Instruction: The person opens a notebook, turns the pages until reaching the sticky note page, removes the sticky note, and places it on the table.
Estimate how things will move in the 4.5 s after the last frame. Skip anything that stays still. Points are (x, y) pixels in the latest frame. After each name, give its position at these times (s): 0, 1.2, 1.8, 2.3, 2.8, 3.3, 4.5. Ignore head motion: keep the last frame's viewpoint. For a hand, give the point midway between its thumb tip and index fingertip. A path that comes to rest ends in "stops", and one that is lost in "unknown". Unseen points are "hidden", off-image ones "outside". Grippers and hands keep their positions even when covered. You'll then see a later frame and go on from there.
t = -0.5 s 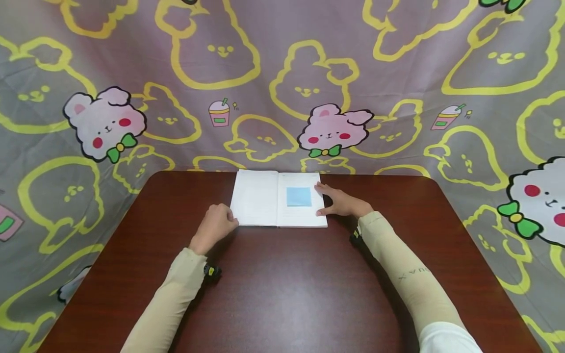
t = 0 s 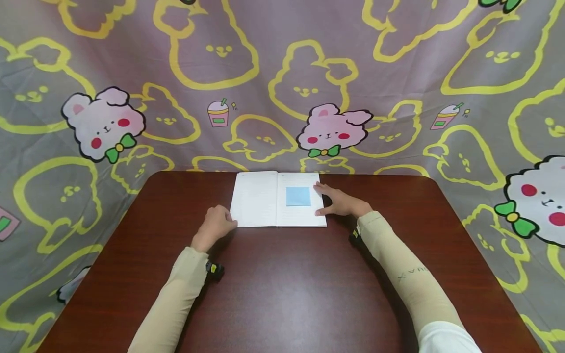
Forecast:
left hand: (230, 226) (275, 191) unknown

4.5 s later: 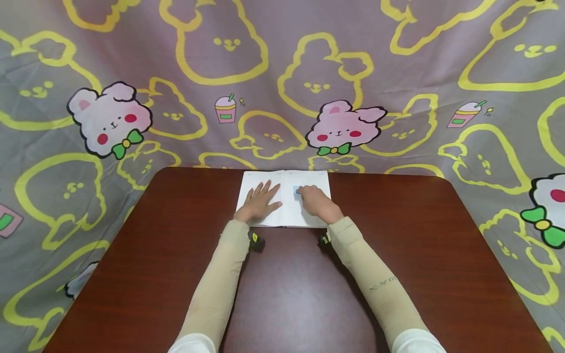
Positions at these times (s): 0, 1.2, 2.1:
light blue sticky note: (302, 192) (307, 184) (336, 174)
right hand: (299, 193) (308, 185) (338, 173)

